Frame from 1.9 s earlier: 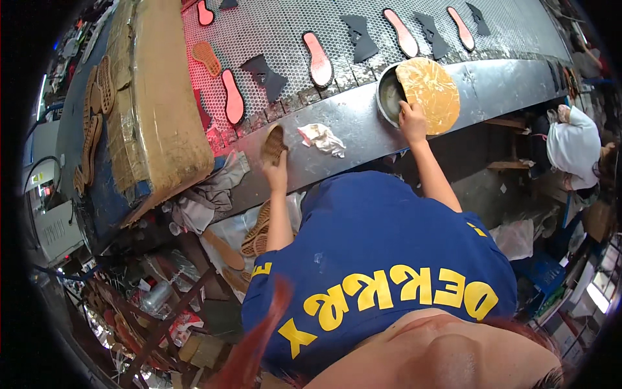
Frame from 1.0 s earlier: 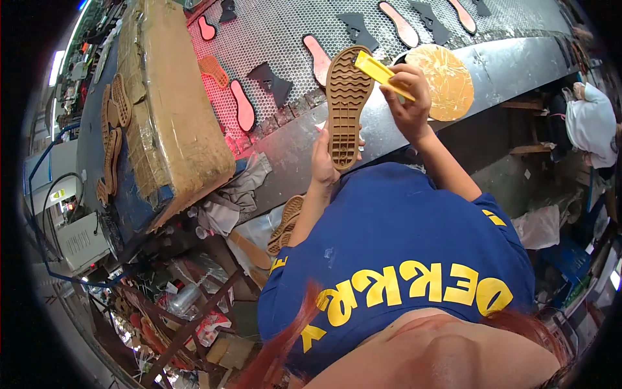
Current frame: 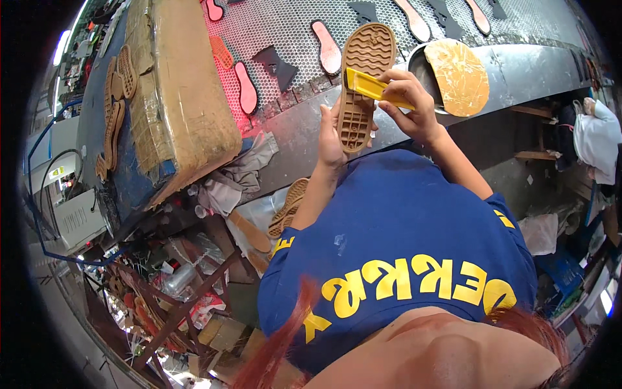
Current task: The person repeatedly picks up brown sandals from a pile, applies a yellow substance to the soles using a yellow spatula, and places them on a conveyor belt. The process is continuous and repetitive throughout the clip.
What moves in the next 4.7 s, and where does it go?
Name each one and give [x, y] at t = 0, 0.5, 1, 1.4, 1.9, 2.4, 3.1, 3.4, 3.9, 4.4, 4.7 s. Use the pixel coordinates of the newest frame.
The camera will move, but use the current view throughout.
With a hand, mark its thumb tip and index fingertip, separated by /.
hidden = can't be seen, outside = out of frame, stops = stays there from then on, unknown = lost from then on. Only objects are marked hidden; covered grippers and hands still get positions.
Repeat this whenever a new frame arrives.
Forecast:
brown rubber sole: [363, 88] [347, 80] [376, 91] [384, 89] [331, 95] [328, 108] [345, 116] [341, 112] [347, 100] [345, 103] [351, 100]
yellow spatula brush: [377, 89] [370, 121] [383, 124] [439, 64] [442, 74] [444, 81] [412, 97] [408, 93] [364, 116] [371, 113] [356, 125]
left hand: [318, 103]/[358, 90] [309, 92]/[345, 76] [319, 83]/[371, 83] [342, 84]/[379, 83] [363, 108]/[340, 70] [359, 116]/[332, 79] [383, 130]/[365, 78] [379, 118]/[362, 75] [350, 81]/[351, 63] [347, 74]/[351, 59] [378, 99]/[351, 67]
right hand: [380, 104]/[388, 89] [372, 137]/[378, 119] [398, 133]/[397, 121] [460, 75]/[463, 66] [427, 93]/[423, 87] [452, 85]/[448, 80] [411, 112]/[419, 97] [404, 110]/[416, 96] [365, 140]/[377, 117] [369, 135]/[381, 117] [364, 150]/[369, 128]

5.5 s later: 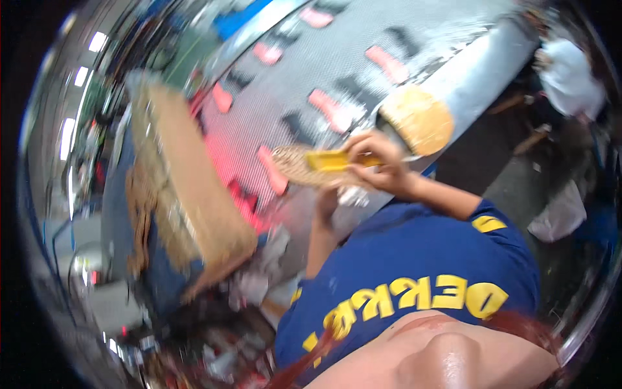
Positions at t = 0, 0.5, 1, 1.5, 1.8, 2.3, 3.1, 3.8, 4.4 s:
brown rubber sole: [319, 168] [329, 175] [328, 184] [320, 183] [228, 141] [219, 164] stops
brown rubber sole: hidden hidden hidden hidden hidden [324, 307] [320, 285] [305, 201] [331, 171]
yellow spatula brush: [340, 160] [352, 141] [343, 149] [344, 210] [366, 142] [398, 128] [402, 132] [401, 139] [381, 115]
left hand: [314, 173]/[332, 164] [297, 165]/[340, 154] [303, 168]/[341, 155] [301, 167]/[330, 146] [216, 145]/[233, 120] [321, 248]/[296, 255] [321, 302]/[314, 305] [314, 215]/[309, 214] [313, 188]/[338, 171]
right hand: [351, 169]/[353, 158] [350, 146]/[346, 138] [341, 153]/[333, 147] [344, 208]/[335, 203] [367, 142]/[361, 135] [396, 127]/[392, 119] [400, 132]/[396, 127] [399, 139]/[398, 134] [385, 113]/[383, 106]

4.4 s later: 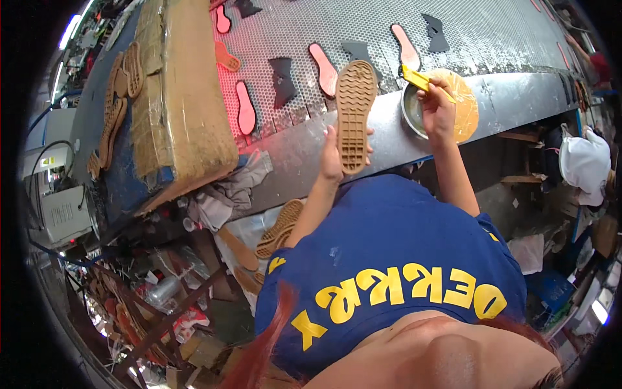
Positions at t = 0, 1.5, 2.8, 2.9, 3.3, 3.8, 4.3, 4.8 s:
brown rubber sole: [354, 115] [361, 112] [355, 112] [356, 113] [356, 113] [370, 119] [338, 100] [331, 125]
yellow spatula brush: [426, 85] [373, 128] [370, 152] [370, 147] [369, 155] [378, 146] [402, 125] [414, 115]
left hand: [326, 126]/[359, 119] [313, 117]/[357, 110] [306, 109]/[355, 104] [304, 110]/[354, 103] [302, 102]/[357, 101] [313, 93]/[370, 104] [350, 117]/[340, 89] [357, 140]/[327, 100]
right hand: [430, 85]/[431, 78] [369, 143]/[375, 128] [366, 166]/[370, 151] [365, 161]/[370, 147] [370, 169]/[370, 153] [393, 151]/[390, 147] [423, 113]/[423, 108] [415, 115]/[414, 111]

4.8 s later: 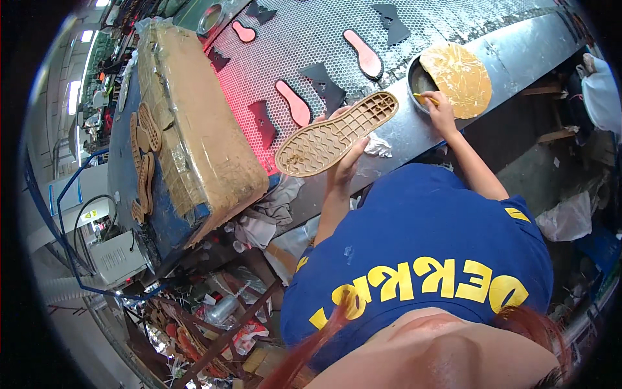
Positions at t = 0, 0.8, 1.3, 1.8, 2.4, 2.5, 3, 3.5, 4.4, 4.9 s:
brown rubber sole: [335, 135] [339, 143] [344, 141] [345, 137] [349, 130] [352, 130] [359, 136] [337, 129] [339, 135] [282, 71]
yellow spatula brush: [426, 98] [388, 123] [381, 130] [365, 149] [351, 165] [349, 168] [361, 159] [366, 85] [345, 182] [421, 100]
left hand: [364, 142]/[327, 111] [373, 141]/[342, 113] [380, 135]/[341, 112] [356, 125]/[341, 100] [377, 123]/[356, 98] [381, 125]/[362, 98] [400, 154]/[390, 113] [297, 127]/[351, 100] [303, 125]/[347, 106] [249, 71]/[288, 51]
right hand: [426, 98]/[424, 94] [389, 137]/[394, 119] [379, 150]/[384, 129] [365, 175]/[367, 149] [359, 195]/[355, 165] [360, 197]/[355, 169] [387, 171]/[379, 158] [373, 94]/[361, 82] [364, 180]/[351, 182] [428, 97]/[422, 92]

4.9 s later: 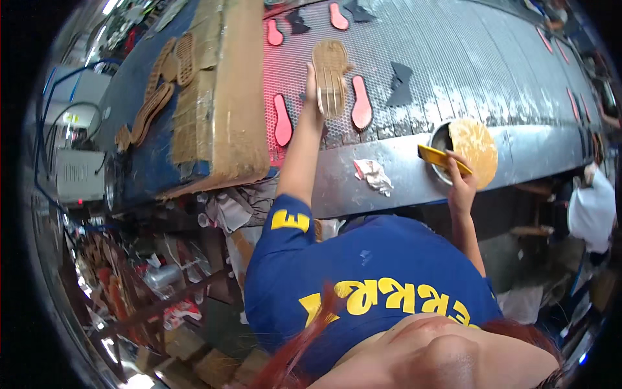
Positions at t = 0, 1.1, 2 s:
brown rubber sole: [330, 78] [289, 66] [289, 66]
brown rubber sole: hidden [294, 271] [340, 192]
left hand: [306, 62]/[348, 63] [295, 263]/[302, 283] [341, 204]/[337, 190]
right hand: [451, 160]/[447, 153] [444, 149]/[441, 143] [438, 162]/[439, 157]

